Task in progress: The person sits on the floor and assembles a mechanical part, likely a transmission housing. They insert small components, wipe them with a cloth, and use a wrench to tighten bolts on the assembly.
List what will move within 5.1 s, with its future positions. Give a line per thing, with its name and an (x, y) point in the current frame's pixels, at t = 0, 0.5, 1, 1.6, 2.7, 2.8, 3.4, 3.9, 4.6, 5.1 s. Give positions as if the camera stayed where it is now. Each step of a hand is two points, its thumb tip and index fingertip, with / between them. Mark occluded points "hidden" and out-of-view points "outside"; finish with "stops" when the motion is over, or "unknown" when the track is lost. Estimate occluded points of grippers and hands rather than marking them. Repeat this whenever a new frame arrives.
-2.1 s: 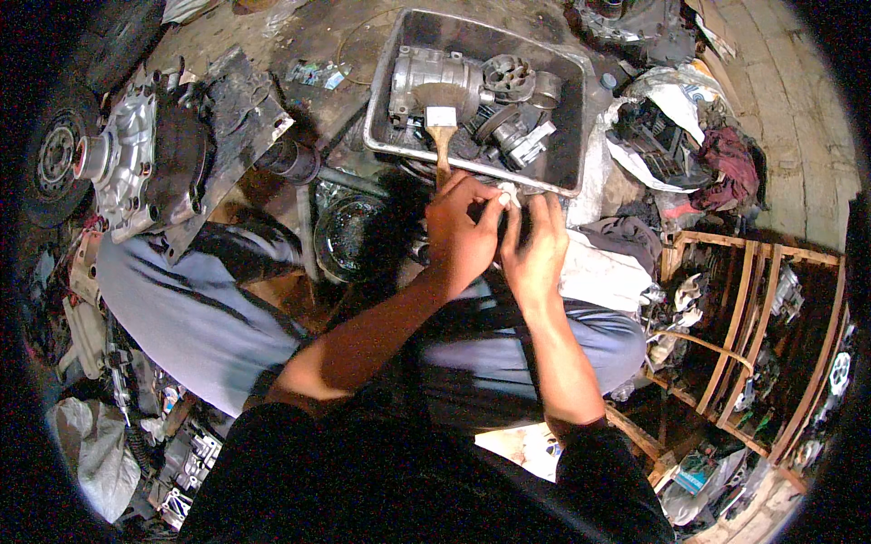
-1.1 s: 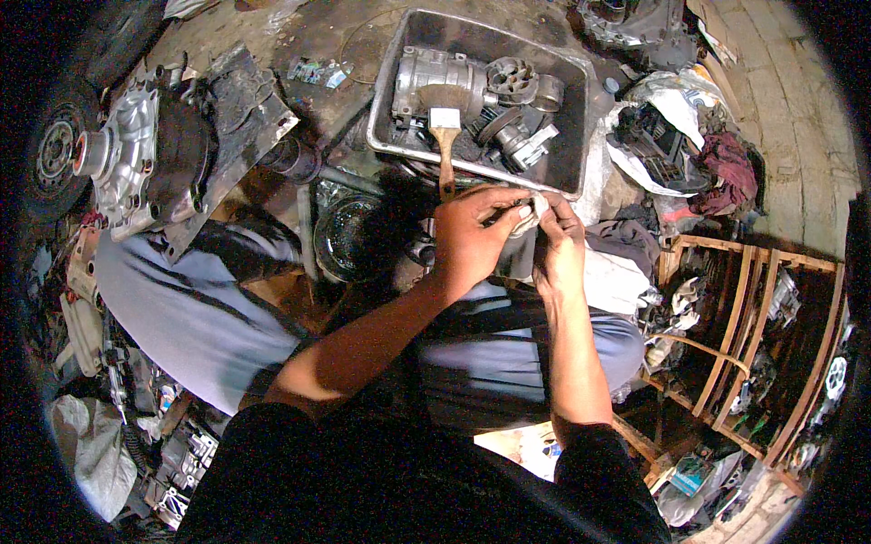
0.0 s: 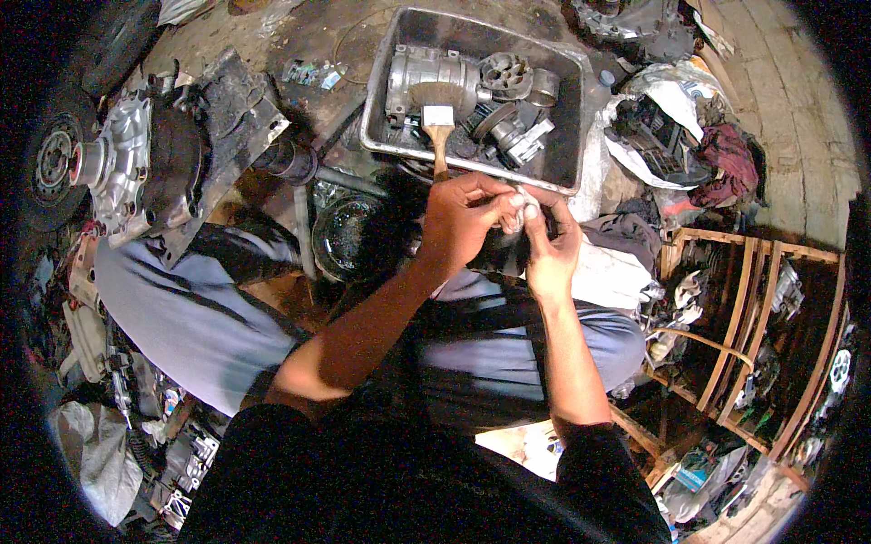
stained grey-white rag: (517, 226) (533, 223) (536, 222) (529, 223) (517, 222) (519, 222) (527, 222) stops
left hand: (517, 203)/(516, 199) (510, 180)/(516, 176) (515, 207)/(520, 191) (514, 199)/(518, 193) (504, 195)/(499, 190) (504, 193)/(499, 187) (502, 190)/(499, 182) (509, 201)/(503, 201) (509, 199)/(502, 204) (502, 198)/(486, 194)
right hand: (524, 207)/(521, 198) (572, 189)/(558, 189) (565, 196)/(561, 200) (537, 209)/(539, 205) (517, 219)/(526, 213) (520, 218)/(530, 213) (528, 210)/(536, 210) stops

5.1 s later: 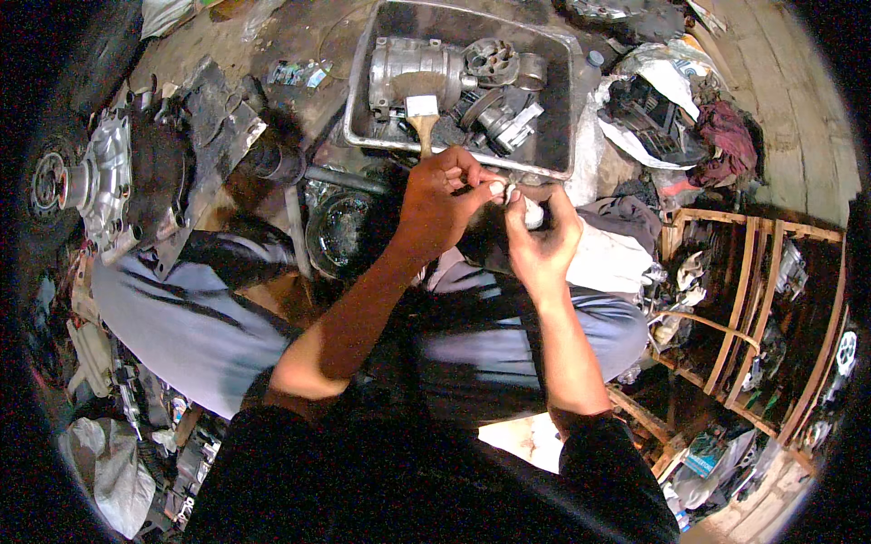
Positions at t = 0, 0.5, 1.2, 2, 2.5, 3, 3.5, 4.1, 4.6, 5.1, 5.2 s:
stained grey-white rag: (517, 212) (521, 214) (505, 226) (506, 223) (506, 219) (492, 217) stops
left hand: (490, 186)/(473, 183) (493, 186)/(480, 186) (488, 176)/(479, 175) (484, 192)/(494, 177) (485, 187)/(491, 175) (488, 181)/(492, 172) (493, 190)/(489, 179) (471, 187)/(467, 173) (488, 187)/(481, 177) (465, 186)/(466, 173) (464, 182)/(469, 171)
right hand: (519, 197)/(526, 196) (522, 194)/(527, 194) (527, 190)/(520, 188) (525, 185)/(522, 184) (525, 197)/(519, 177) (509, 195)/(508, 176) (503, 202)/(505, 188) (525, 191)/(525, 184) (510, 192)/(508, 171) (519, 189)/(520, 179) (519, 189)/(520, 172)

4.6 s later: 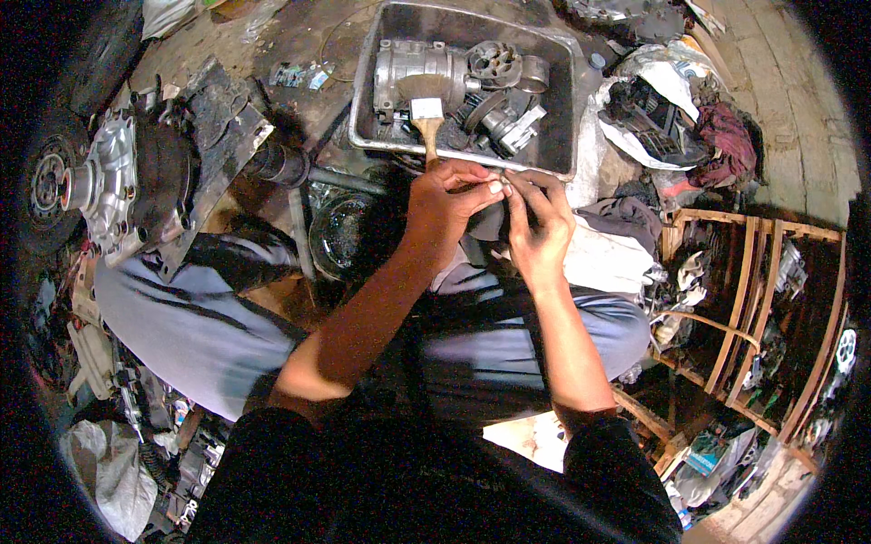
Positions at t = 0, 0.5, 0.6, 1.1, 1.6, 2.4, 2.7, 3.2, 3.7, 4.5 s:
small steel bolt: (501, 175) (500, 174) (501, 174) (495, 177) (514, 184) (406, 134) (306, 76) (290, 40) (57, 145) (80, 222)
left hand: (493, 189)/(486, 179) (470, 188)/(470, 175) (469, 184)/(473, 173) (472, 193)/(477, 177) (510, 196)/(502, 174) (306, 187)/(301, 173) unknown
right hand: (514, 194)/(513, 173) (523, 191)/(524, 181) (524, 191)/(525, 175) (521, 205)/(526, 198) (511, 197)/(514, 171) (419, 133)/(423, 105) (313, 86)/(313, 65) (294, 52)/(299, 33) unknown

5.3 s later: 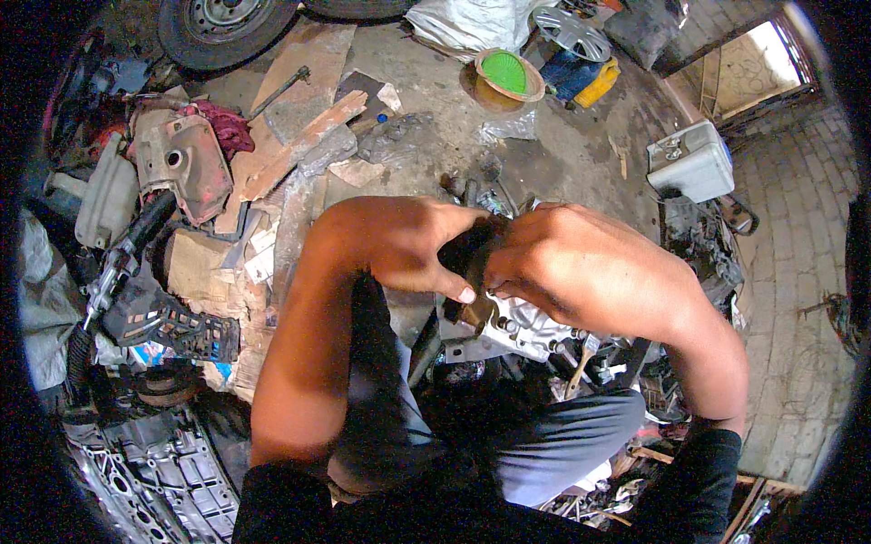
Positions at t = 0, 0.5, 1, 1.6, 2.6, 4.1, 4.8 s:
wooden-handled paintbrush: (587, 355) (587, 355) (587, 355) (587, 355) (587, 355) (595, 337) (589, 342)
left hand: (461, 301)/(490, 229) (463, 306)/(488, 229) (463, 304)/(484, 230) (461, 295)/(485, 225) (536, 446)/(546, 431) (427, 339)/(422, 342) (456, 352)/(456, 345)
right hand: (524, 290)/(516, 280) (517, 305)/(522, 285) (532, 305)/(529, 291) (521, 312)/(523, 289) (571, 394)/(573, 388) (587, 370)/(598, 363) (606, 369)/(603, 368)

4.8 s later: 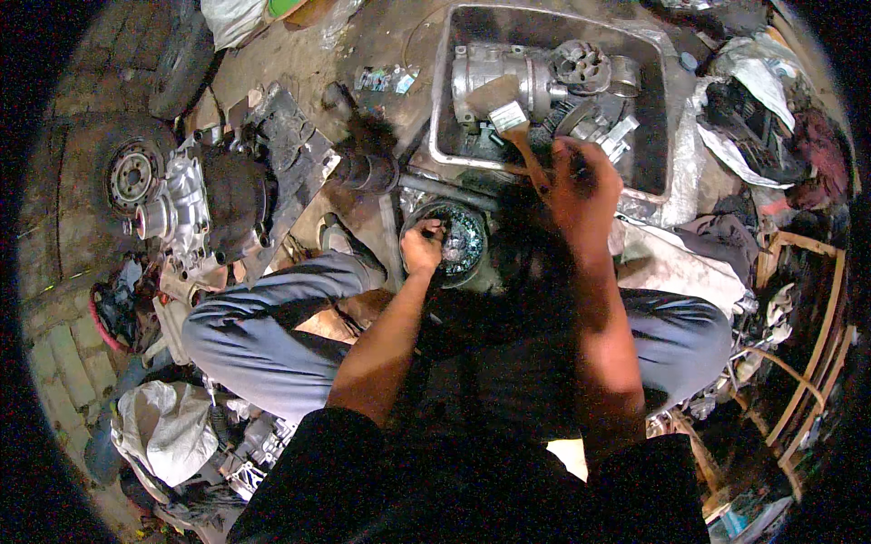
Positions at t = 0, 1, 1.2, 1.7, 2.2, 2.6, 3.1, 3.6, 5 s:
stained grey-white rag: hidden (550, 200) (554, 206) (605, 262) (582, 239) (571, 246) (579, 244) (594, 250) (566, 249)
small steel bolt: (438, 233) (472, 209) (496, 215) (569, 243) (577, 225) hidden hidden hidden hidden
left hand: (441, 229)/(436, 223) (465, 202)/(473, 208) (489, 213)/(494, 216) (560, 244)/(565, 238) (567, 232)/(570, 232) (569, 222)/(578, 223) (577, 235)/(579, 234) (583, 234)/(584, 231) (555, 224)/(558, 213)
right hand: (560, 145)/(565, 145) (573, 211)/(584, 210) (578, 207)/(584, 200) (642, 246)/(627, 229) (588, 246)/(584, 221) (579, 237)/(594, 234) (591, 227)/(591, 243) (625, 216)/(609, 220) (576, 235)/(576, 219)

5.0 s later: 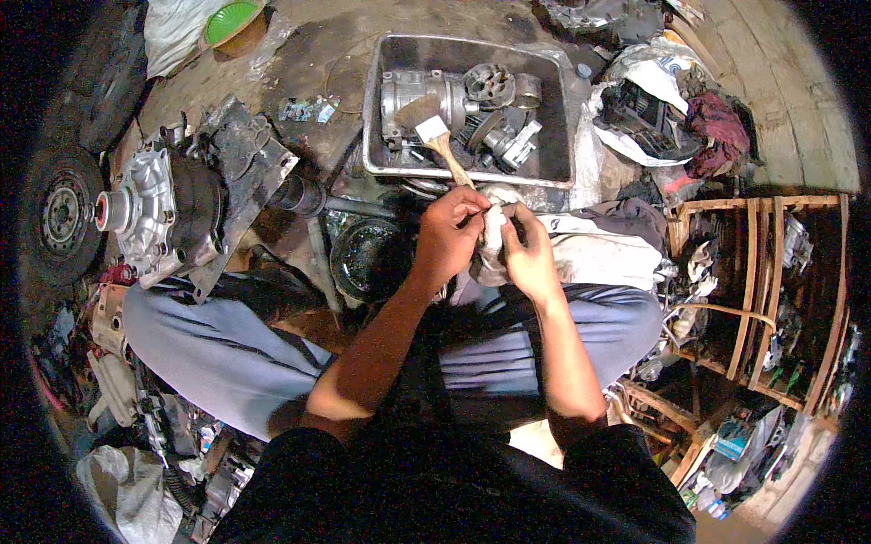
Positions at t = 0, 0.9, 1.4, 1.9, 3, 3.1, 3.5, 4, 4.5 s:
stained grey-white rag: (495, 238) (514, 251) (524, 256) (529, 249) (507, 243) (519, 222) (497, 214) (505, 233) (502, 214)
left hand: (484, 215)/(486, 205) (502, 229)/(502, 235) (510, 238)/(514, 246) (507, 228)/(505, 242) (495, 206)/(491, 216) (500, 219)/(493, 229) (483, 210)/(483, 227) (497, 214)/(493, 225) (489, 207)/(491, 211)
right hand: (503, 224)/(501, 212) (521, 205)/(508, 221) (524, 210)/(514, 227) (546, 196)/(528, 207) (542, 199)/(527, 209) (566, 187)/(533, 193) (493, 224)/(498, 201) (508, 204)/(505, 210) (499, 208)/(498, 211)

